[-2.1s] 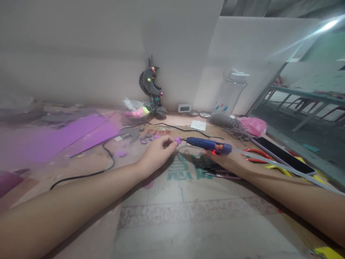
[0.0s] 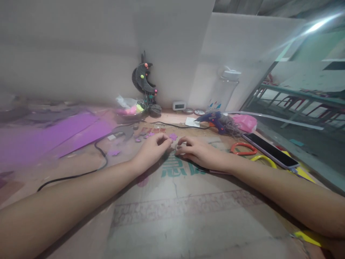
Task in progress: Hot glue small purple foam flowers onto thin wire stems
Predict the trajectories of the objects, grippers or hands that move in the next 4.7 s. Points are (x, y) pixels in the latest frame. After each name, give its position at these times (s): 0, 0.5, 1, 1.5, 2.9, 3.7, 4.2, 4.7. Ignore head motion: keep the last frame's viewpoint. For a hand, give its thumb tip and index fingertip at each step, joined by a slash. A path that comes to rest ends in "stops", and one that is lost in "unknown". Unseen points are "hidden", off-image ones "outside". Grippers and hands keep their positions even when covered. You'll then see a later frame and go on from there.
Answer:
small purple foam flower: (173, 137) (174, 137) (177, 140) (176, 139) (181, 147) (182, 149) stops
thin grey wire stem: (186, 146) (183, 148) (181, 150) (181, 152) hidden hidden hidden (185, 150)
left hand: (172, 140)/(170, 146) (173, 140)/(171, 146) (176, 143)/(173, 149) (175, 142)/(173, 148) (178, 150)/(176, 155) stops
right hand: (183, 155)/(176, 157) (190, 148)/(185, 153) (192, 149)/(181, 149) (187, 152)/(183, 156) (185, 147)/(184, 150) (186, 151)/(186, 153) (185, 151)/(185, 154) (186, 151)/(188, 150)

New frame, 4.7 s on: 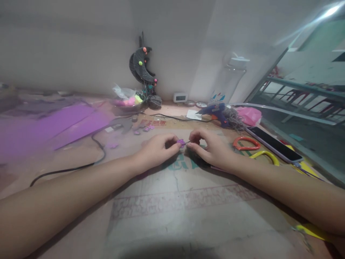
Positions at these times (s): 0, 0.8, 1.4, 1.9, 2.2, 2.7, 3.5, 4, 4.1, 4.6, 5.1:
small purple foam flower: (181, 142) (182, 140) (185, 139) (187, 141) (187, 142) (185, 149) (182, 154) (185, 151) (185, 151) (187, 144) (185, 143)
thin grey wire stem: (187, 143) (187, 134) (189, 132) (190, 133) (189, 133) (187, 140) (184, 145) (185, 143) hidden hidden hidden
left hand: (180, 144)/(177, 150) (183, 140)/(179, 148) (184, 148)/(182, 146) (178, 137)/(175, 136) (176, 136)/(176, 139) (176, 134)/(174, 142) (181, 146)/(183, 147) (183, 145)/(178, 149) (183, 144)/(179, 148) (184, 147)/(180, 151) (184, 145)/(179, 153)
right hand: (188, 144)/(189, 143) (193, 137)/(195, 141) (189, 136)/(190, 142) (190, 138)/(191, 143) (190, 140)/(190, 144) (187, 146)/(188, 151) (185, 152)/(187, 157) (189, 149)/(189, 153) (188, 149)/(190, 153) (190, 142)/(191, 146) (190, 139)/(190, 148)

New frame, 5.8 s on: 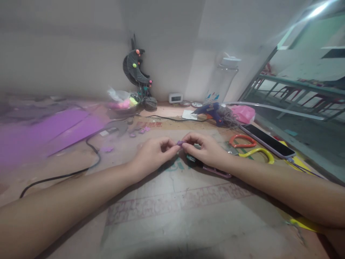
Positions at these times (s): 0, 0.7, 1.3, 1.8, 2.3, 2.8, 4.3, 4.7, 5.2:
small purple foam flower: (180, 144) (180, 142) (180, 142) (176, 139) (159, 125) (166, 129) (179, 141) (177, 138) (178, 142)
left hand: (179, 147)/(175, 154) (179, 144)/(173, 154) (180, 146)/(180, 148) (174, 135)/(173, 142) (158, 122)/(160, 126) (165, 127)/(164, 134) (177, 142)/(173, 148) (174, 139)/(172, 146) (174, 142)/(171, 149)
right hand: (183, 145)/(182, 148) (183, 142)/(182, 146) (183, 140)/(184, 146) (180, 150)/(175, 140) (197, 128)/(199, 134) (186, 180)/(178, 176) (182, 139)/(181, 146) (178, 150)/(174, 136) (181, 141)/(180, 146)

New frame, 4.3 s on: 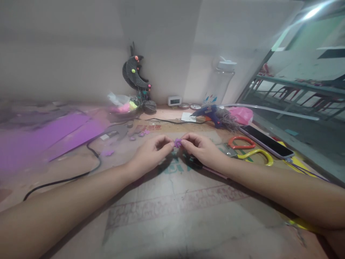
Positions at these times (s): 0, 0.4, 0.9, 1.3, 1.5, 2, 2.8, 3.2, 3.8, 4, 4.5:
left hand: (175, 144)/(172, 150) (173, 141)/(170, 148) (173, 145)/(170, 151) (175, 143)/(172, 151) (175, 143)/(171, 152) (179, 148)/(176, 155) (177, 145)/(173, 154) (179, 148)/(175, 156) (179, 148)/(178, 154) (178, 146)/(175, 155) (179, 149)/(176, 158)
right hand: (180, 142)/(180, 148) (176, 153)/(172, 138) (179, 144)/(179, 148) (179, 145)/(178, 148) (183, 144)/(182, 146) (182, 145)/(181, 147) (184, 145)/(183, 149) (182, 147)/(181, 151) (179, 145)/(181, 150) (181, 144)/(182, 147) (183, 144)/(183, 147)

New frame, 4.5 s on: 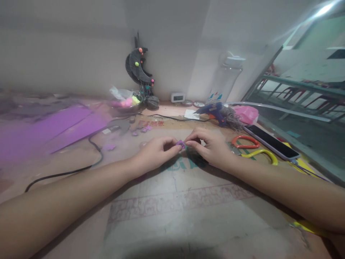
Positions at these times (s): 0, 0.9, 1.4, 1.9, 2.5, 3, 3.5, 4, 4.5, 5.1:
blue hot glue gun: (210, 109) (210, 109) (210, 109) (210, 109) (208, 107) (216, 102) (206, 124) (205, 134) stops
small purple foam flower: (181, 145) (182, 143) (180, 140) (179, 137) (176, 133) (176, 134) (173, 130) stops
thin grey wire stem: hidden hidden hidden (183, 149) (181, 145) (181, 147) (179, 143) (177, 140) stops
left hand: (183, 146)/(179, 155) (183, 146)/(181, 154) (180, 141)/(173, 151) (176, 138)/(175, 147) (173, 134)/(170, 145) (174, 135)/(170, 146) (172, 131)/(170, 141) stops
right hand: (187, 141)/(186, 145) (185, 143)/(184, 147) (185, 141)/(186, 144) (199, 132)/(198, 139) (213, 119)/(217, 110) (216, 113)/(216, 111) (199, 132)/(199, 135) (196, 141)/(203, 141) stops

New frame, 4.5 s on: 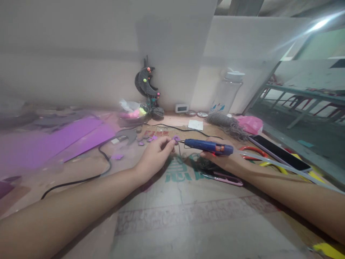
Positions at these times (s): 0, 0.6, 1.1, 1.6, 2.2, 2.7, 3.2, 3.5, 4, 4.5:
blue hot glue gun: (209, 146) (209, 146) (209, 146) (209, 145) (216, 118) (211, 120) stops
small purple foam flower: (176, 140) (176, 140) (176, 140) (176, 141) (178, 141) (179, 143) (180, 143) (180, 142) (182, 146) (187, 155)
thin grey wire stem: (180, 151) (182, 151) (184, 150) (185, 150) (185, 152) (186, 154) (186, 154) (185, 150) (188, 149) hidden
left hand: (175, 141)/(174, 151) (176, 141)/(174, 151) (176, 141)/(174, 151) (176, 141)/(174, 151) (176, 142)/(174, 151) (178, 144)/(174, 154) (178, 144)/(175, 155) (178, 143)/(176, 153) (181, 147)/(177, 158) (184, 155)/(180, 165)
right hand: (199, 152)/(209, 154) (199, 152)/(208, 154) (199, 152)/(209, 154) (199, 152)/(209, 154) (209, 125)/(208, 125) (214, 127)/(214, 123) (214, 132)/(222, 132) (187, 163)/(187, 154) (193, 150)/(191, 155) (192, 152)/(190, 154)

